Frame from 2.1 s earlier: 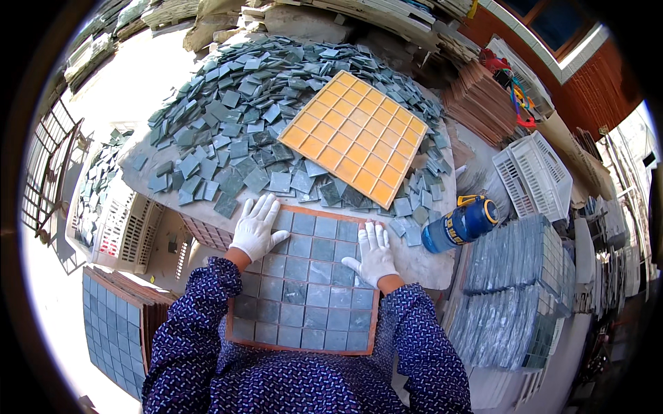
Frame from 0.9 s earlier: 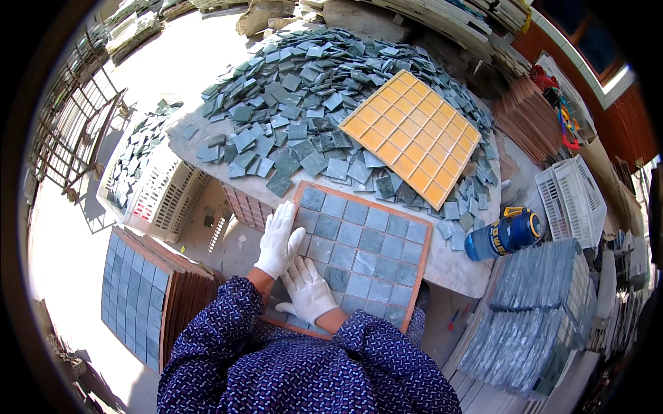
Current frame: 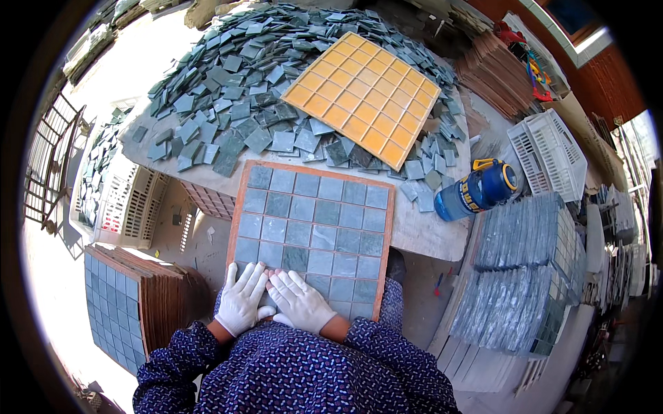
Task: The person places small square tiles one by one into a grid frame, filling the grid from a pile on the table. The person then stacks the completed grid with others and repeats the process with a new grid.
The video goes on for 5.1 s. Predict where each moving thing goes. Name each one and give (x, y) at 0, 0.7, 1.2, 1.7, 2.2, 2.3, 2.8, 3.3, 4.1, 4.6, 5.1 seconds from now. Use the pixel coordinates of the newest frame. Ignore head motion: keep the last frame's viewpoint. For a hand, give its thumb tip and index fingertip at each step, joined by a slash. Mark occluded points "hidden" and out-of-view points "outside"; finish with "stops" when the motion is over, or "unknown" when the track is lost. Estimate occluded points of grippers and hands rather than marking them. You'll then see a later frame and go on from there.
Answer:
red-brown grid frame filled with blue-grey tiles: (310, 243) (309, 245) (198, 256) (128, 315) (128, 310) (128, 308) (108, 310) stops
left hand: (277, 310)/(266, 271) (243, 251)/(242, 251) (165, 325)/(178, 308) (130, 373)/(130, 358) (123, 363)/(133, 361) (124, 360)/(138, 367) (170, 253)/(166, 248) (245, 194)/(246, 188) (238, 214)/(235, 200) (249, 220)/(238, 200) (228, 258)/(229, 246)
right hand: (278, 317)/(276, 281) (371, 290)/(380, 291) (299, 237)/(300, 217) (315, 243)/(315, 233) (321, 258)/(321, 249) (323, 259)/(322, 251) (321, 261)/(322, 254) (337, 264)/(339, 257) (345, 228)/(343, 216) (412, 165)/(403, 173) (418, 153)/(412, 141)

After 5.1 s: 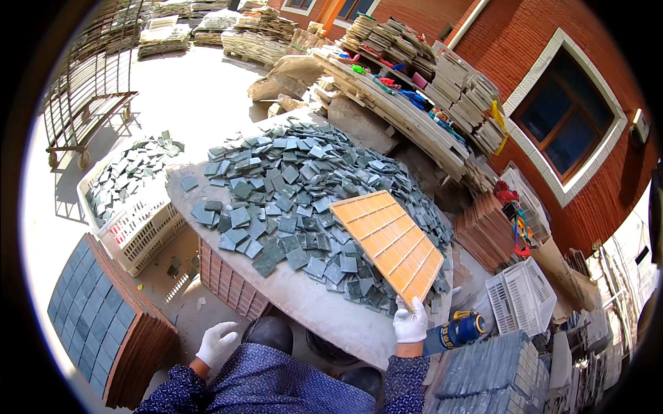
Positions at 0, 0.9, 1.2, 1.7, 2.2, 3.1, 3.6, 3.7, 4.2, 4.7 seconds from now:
empty orange grid frame: (390, 244) (320, 346) (302, 299) (308, 281) (281, 301) (356, 227) stops
pile of loose blue-grey square tiles: (311, 197) (311, 197) (311, 197) (311, 197) (353, 194) (348, 184) (360, 184) (361, 184) (359, 195) (363, 195)
left hand: (235, 335)/(236, 326) (254, 345)/(262, 332) (239, 312)/(244, 298) (247, 289)/(228, 299) (230, 301)/(216, 309) (373, 185)/(367, 176) (374, 195)/(371, 188) (377, 200)/(374, 195) (372, 196)/(366, 188) (370, 214)/(369, 200)
right hand: (418, 302)/(415, 293) outside/(348, 410) (374, 346)/(376, 337) (382, 216)/(396, 204) (368, 226)/(381, 198) (391, 192)/(399, 186) (387, 207)/(392, 195) (387, 215)/(393, 203) (379, 204)/(388, 199) (381, 215)/(387, 211)

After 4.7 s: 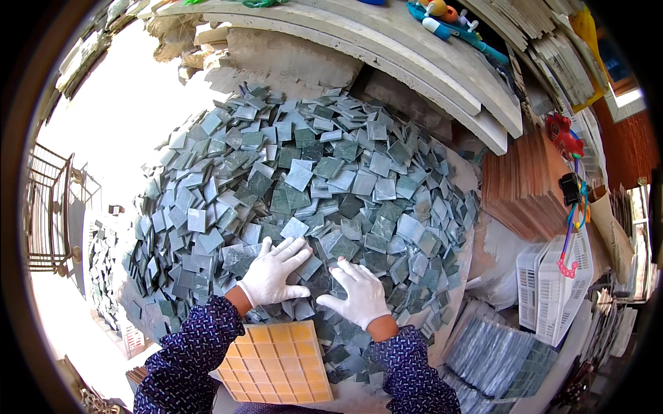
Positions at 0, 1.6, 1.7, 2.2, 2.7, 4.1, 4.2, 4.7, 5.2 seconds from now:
empty orange grid frame: (273, 363) (273, 363) (273, 363) (273, 363) (273, 363) (273, 363) (273, 363) (257, 358) (251, 361)
pile of loose blue-grey square tiles: (306, 212) (320, 220) (320, 222) (324, 223) (322, 224) (316, 238) (313, 239) (337, 243) (337, 243)
left hand: (308, 286)/(308, 245) (374, 227)/(360, 206) (377, 230)/(363, 208) (370, 274)/(367, 248) (372, 246)/(351, 227) (331, 356)/(332, 339) (322, 368)/(322, 348) (199, 365)/(195, 351) (199, 364)/(193, 353)
right hand: (323, 290)/(340, 259) (431, 243)/(443, 233) (428, 245)/(440, 234) (379, 276)/(397, 261) (423, 248)/(438, 253) (345, 354)/(353, 339) (342, 364)/(350, 347) (286, 393)/(298, 376) (301, 380)/(308, 368)

